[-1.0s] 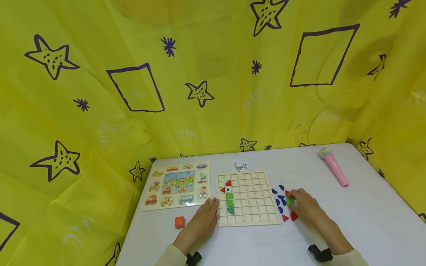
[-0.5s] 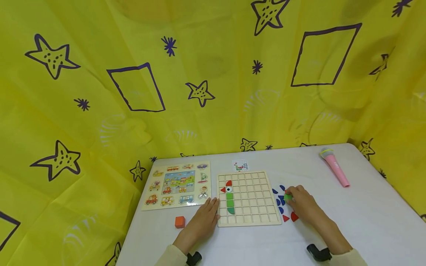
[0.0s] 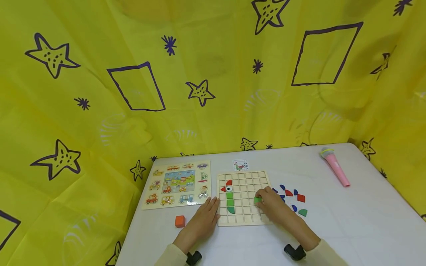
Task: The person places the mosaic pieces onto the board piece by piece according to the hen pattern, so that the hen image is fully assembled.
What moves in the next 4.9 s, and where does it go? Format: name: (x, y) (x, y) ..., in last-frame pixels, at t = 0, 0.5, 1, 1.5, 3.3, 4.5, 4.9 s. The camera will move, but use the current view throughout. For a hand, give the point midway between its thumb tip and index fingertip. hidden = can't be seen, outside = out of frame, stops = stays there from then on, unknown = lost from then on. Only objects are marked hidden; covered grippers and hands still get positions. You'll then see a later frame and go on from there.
green square tile: (258, 200) (240, 207) (239, 209) stops
green quarter-circle tile: (303, 213) (303, 213) (303, 213) (303, 213) hidden (303, 208) (283, 203)
right hand: (259, 203) (241, 210) stops

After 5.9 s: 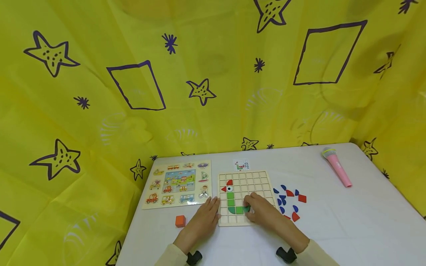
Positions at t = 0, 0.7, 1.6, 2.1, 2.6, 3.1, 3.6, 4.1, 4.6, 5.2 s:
red quarter-circle tile: (290, 194) (290, 194) (290, 194) (290, 193) (289, 190) (289, 188) (290, 187) (290, 188) (257, 193) (239, 201)
right hand: (248, 214) (250, 214) (255, 211) (290, 196) (292, 194) (294, 189) (293, 191) (293, 192) (258, 196) (241, 205)

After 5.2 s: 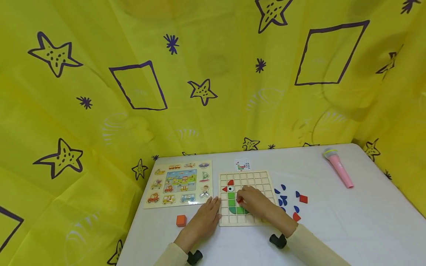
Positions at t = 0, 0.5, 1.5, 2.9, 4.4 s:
red square tile: (304, 199) (304, 199) (304, 199) (298, 189) (248, 202)
right hand: (242, 205) (241, 205) (266, 195) (302, 191) (251, 204)

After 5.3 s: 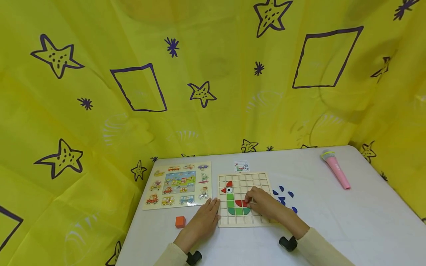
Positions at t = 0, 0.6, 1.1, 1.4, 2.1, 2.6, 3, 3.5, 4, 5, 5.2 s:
red quarter-circle tile: (294, 219) (294, 219) (294, 219) (294, 219) (295, 220) (300, 222) (302, 221) (302, 222) (300, 218) (262, 201) (257, 202)
right hand: (250, 206) (259, 201) (295, 202) (298, 207) (293, 222) (299, 223) (302, 222) (303, 224) (301, 220) (264, 205) (259, 205)

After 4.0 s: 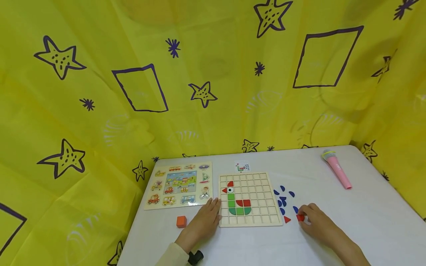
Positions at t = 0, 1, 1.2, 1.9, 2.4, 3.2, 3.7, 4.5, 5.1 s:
red quarter-circle tile: (301, 218) (263, 201) (258, 202) (253, 203) stops
right hand: (302, 220) (265, 205) (260, 205) (258, 206) (260, 203) (291, 215) (287, 222) (294, 220) (294, 218)

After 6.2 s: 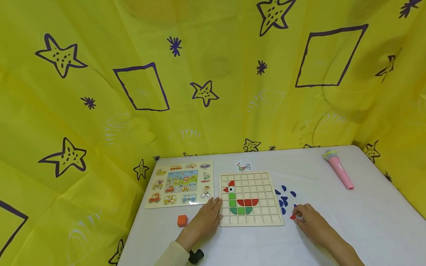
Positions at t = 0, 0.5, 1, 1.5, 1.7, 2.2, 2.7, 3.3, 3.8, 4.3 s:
red triangle tile: (293, 217) (293, 217) (279, 210) (247, 217) (242, 219) stops
right hand: (297, 219) (296, 219) (281, 213) (251, 219) (246, 221) (245, 222) (245, 220) (254, 213) (279, 194) (281, 193)

